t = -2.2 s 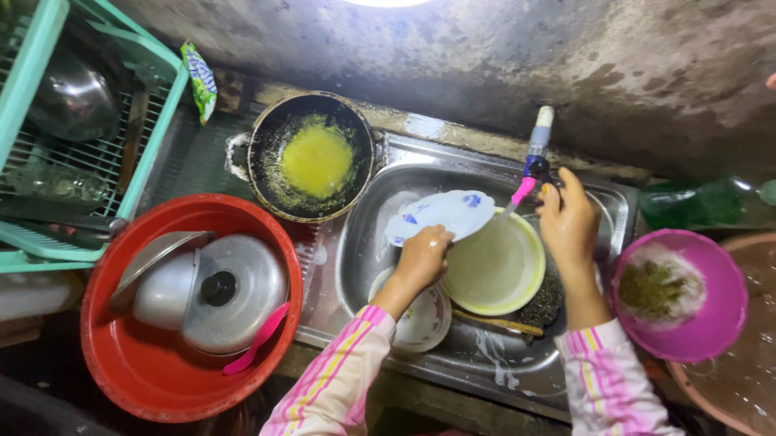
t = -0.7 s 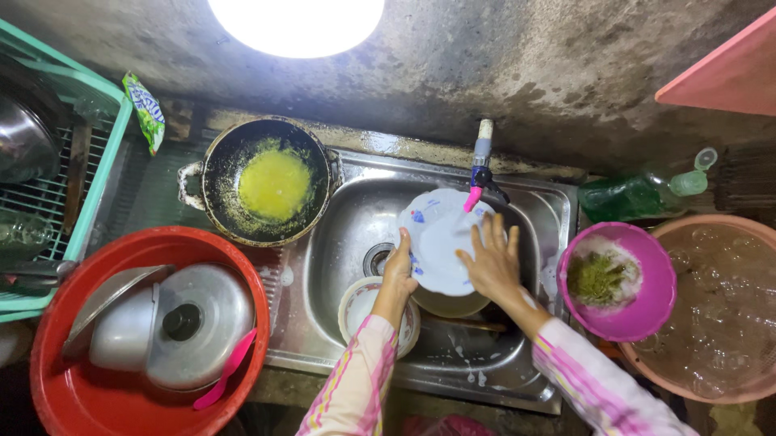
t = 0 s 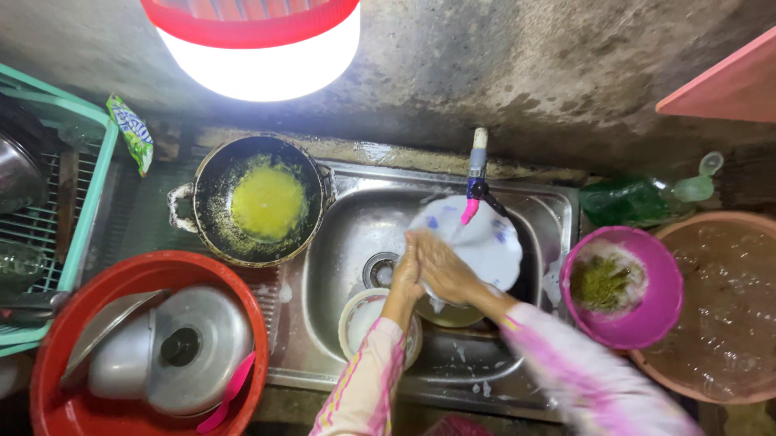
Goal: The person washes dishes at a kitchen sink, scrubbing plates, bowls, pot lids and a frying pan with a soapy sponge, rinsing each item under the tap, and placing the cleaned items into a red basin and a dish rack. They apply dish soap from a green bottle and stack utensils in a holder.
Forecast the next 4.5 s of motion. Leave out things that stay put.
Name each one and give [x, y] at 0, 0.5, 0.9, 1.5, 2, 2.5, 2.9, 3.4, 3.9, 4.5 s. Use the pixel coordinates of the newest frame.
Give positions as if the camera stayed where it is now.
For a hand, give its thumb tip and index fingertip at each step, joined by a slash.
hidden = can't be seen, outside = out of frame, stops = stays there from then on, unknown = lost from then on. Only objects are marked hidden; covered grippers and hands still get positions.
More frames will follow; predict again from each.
white plate with blue flowers: [468, 247] [458, 248] [456, 247] [447, 247] [435, 236] [422, 238] [418, 240] [448, 238] [470, 248] [422, 283]
left hand: [407, 233]/[431, 235] [399, 236]/[429, 236] [394, 236]/[422, 238] [391, 235]/[416, 234] [383, 233]/[405, 229] [372, 235]/[396, 231] [436, 250]/[423, 229] [483, 247]/[480, 225] [425, 222]/[426, 220] [395, 274]/[409, 275]
right hand: [423, 272]/[419, 241] [437, 283]/[429, 253] [435, 283]/[425, 252] [442, 244]/[427, 224] [404, 234]/[393, 210] [426, 293]/[419, 258] [461, 237]/[454, 229] [494, 238]/[487, 233] [519, 242]/[499, 235] [423, 311]/[422, 302]

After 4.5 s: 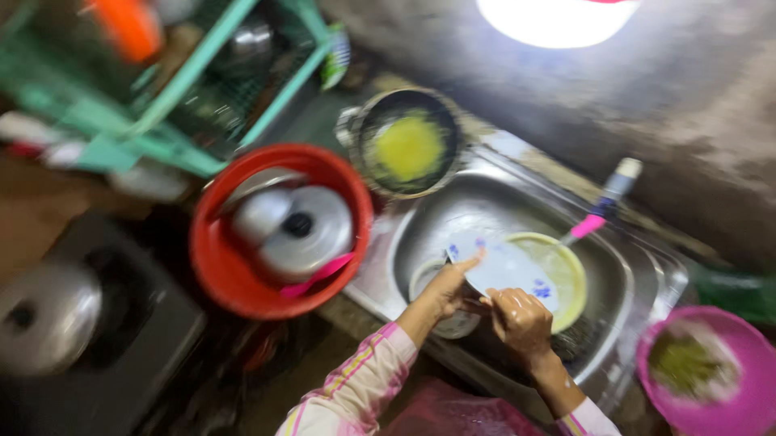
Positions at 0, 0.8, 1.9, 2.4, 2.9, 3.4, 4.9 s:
white plate with blue flowers: [503, 274] [233, 242] [263, 235] stops
white bowl with pink pattern: [443, 299] [443, 299] [443, 299] [447, 303] [448, 277] [469, 249] [550, 257]
left hand: [476, 260]/[484, 270] [279, 268]/[244, 238] [312, 248]/[260, 225] [429, 336]/[436, 327] [434, 295]/[436, 295] [464, 250]/[461, 246] [517, 233]/[520, 239]
right hand: [493, 298]/[495, 290] [376, 275]/[369, 262] [359, 261]/[354, 227] [564, 276]/[553, 279] [494, 284]/[484, 279] [459, 293]/[483, 260] [524, 257]/[526, 256]

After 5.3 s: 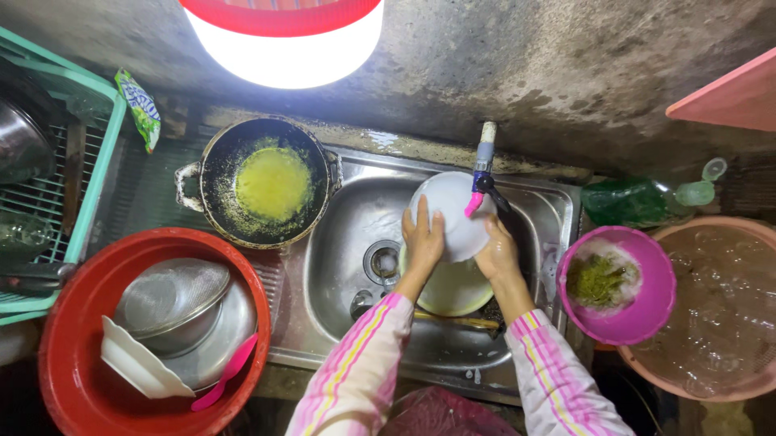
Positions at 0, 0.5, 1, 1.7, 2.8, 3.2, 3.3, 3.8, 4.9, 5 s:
white plate with blue flowers: [141, 361] [141, 361] [141, 361] [141, 361] [159, 334] [144, 360] stops
white bowl with pink pattern: [452, 216] [461, 256] [445, 236] [380, 279] [183, 258] [172, 269] stops
bunch of metal cutlery: [365, 303] [365, 303] [365, 303] [365, 303] [365, 303] [365, 303] [365, 303] [387, 309] [373, 285] [369, 280]
ladle with yellow handle: [453, 320] [453, 320] [453, 320] [453, 320] [453, 320] [453, 320] [453, 320] [453, 320] [397, 354] [391, 358]
left hand: [439, 216]/[421, 200] [431, 221]/[446, 230] [414, 241]/[416, 214] [365, 294]/[379, 278] [220, 311]/[167, 310] [204, 325]/[173, 324] [255, 317]/[243, 309] [412, 302]/[412, 306] [387, 312]/[369, 305] [383, 310]/[363, 301]
right hand: [486, 221]/[477, 212] [484, 265]/[479, 258] [470, 233]/[478, 215] [425, 233]/[409, 237] [236, 225]/[237, 242] [278, 247]/[277, 256] [331, 244]/[326, 245] [442, 269]/[434, 272] [411, 320]/[411, 296] [411, 307]/[411, 290]

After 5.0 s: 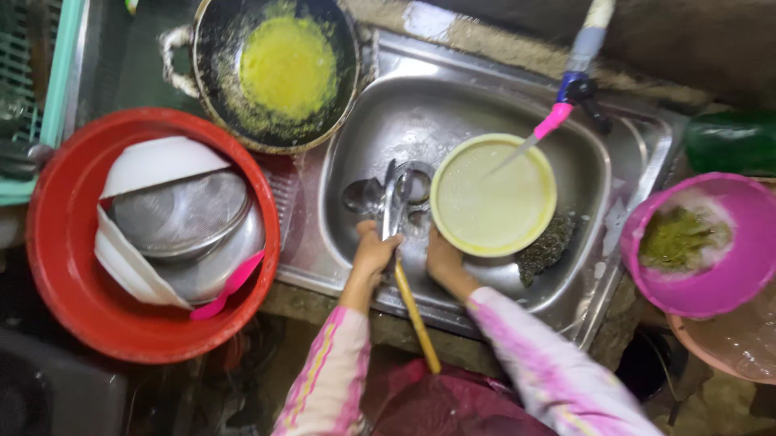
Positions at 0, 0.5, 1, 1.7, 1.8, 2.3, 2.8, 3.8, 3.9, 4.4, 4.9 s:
bunch of metal cutlery: [390, 203] [466, 209] [462, 208] [404, 175] [427, 163] [481, 158] [447, 62] [480, 187] [475, 182] [472, 179] [441, 160]
ladle with yellow handle: [407, 291] [450, 279] [462, 271] [400, 254] [411, 249] [490, 233] [485, 141] [475, 268] [462, 262] [468, 255] [454, 220]
left hand: [402, 237]/[381, 225] [475, 224]/[472, 226] [483, 218]/[481, 224] [423, 200]/[416, 197] [440, 193]/[433, 187] [491, 192]/[490, 175] [482, 97]/[475, 95] [492, 204]/[494, 201] [488, 198]/[490, 192] [491, 184]/[492, 179] [457, 156]/[465, 155]
right hand: [432, 237]/[434, 219] [501, 224]/[499, 212] [473, 228]/[470, 215] [445, 178]/[439, 168] [467, 166]/[469, 151] [485, 160]/[487, 143] [473, 160]/[480, 163] [505, 164]/[506, 152] [485, 158]/[503, 141] [491, 167]/[487, 160] [510, 139]/[512, 131]

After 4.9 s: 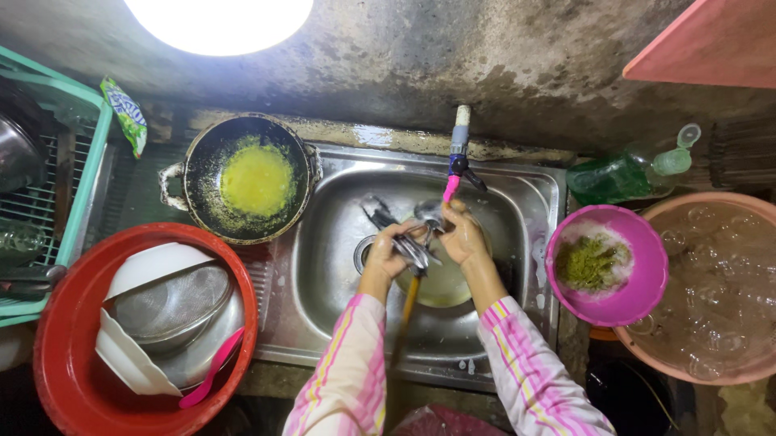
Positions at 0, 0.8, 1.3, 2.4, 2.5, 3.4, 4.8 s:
bunch of metal cutlery: [396, 233] [425, 219] [379, 228] [118, 72] [33, 14] outside [122, 112]
ladle with yellow handle: [416, 281] [443, 251] [423, 242] outside hidden hidden hidden
black tap handle: [469, 174] [469, 173] [460, 155] [462, 171] stops
left hand: [408, 227]/[416, 225] [414, 238]/[418, 225] [380, 255]/[378, 245] [167, 109]/[155, 107] [96, 52]/[83, 51] outside [153, 129]/[144, 114]
right hand: [448, 207]/[448, 200] [478, 190]/[476, 186] [463, 149]/[450, 157] outside unknown

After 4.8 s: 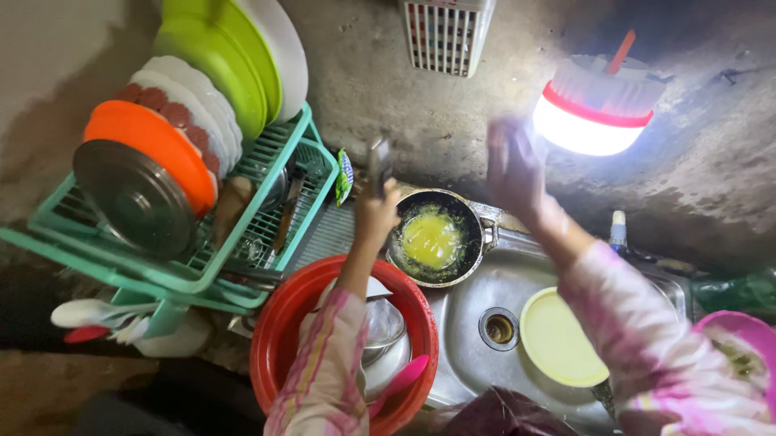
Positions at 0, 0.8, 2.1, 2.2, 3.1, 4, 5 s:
bunch of metal cutlery: [380, 173] [349, 249] [390, 261] [386, 261] [486, 329] [546, 310] [548, 318]
black two-handled wok: [433, 237] [435, 243] [567, 330] [575, 313] [434, 241] stops
left hand: [396, 187]/[390, 177] [365, 245]/[361, 237] [413, 263]/[409, 253] [408, 262]/[404, 254] [501, 327]/[502, 324] [561, 301]/[559, 306] [567, 321]/[565, 314]
right hand: [500, 135]/[502, 116] [485, 243]/[483, 241] [592, 317]/[592, 300] [611, 293]/[612, 282] [554, 287]/[566, 272] [557, 277]/[553, 276] [613, 289]/[613, 290]

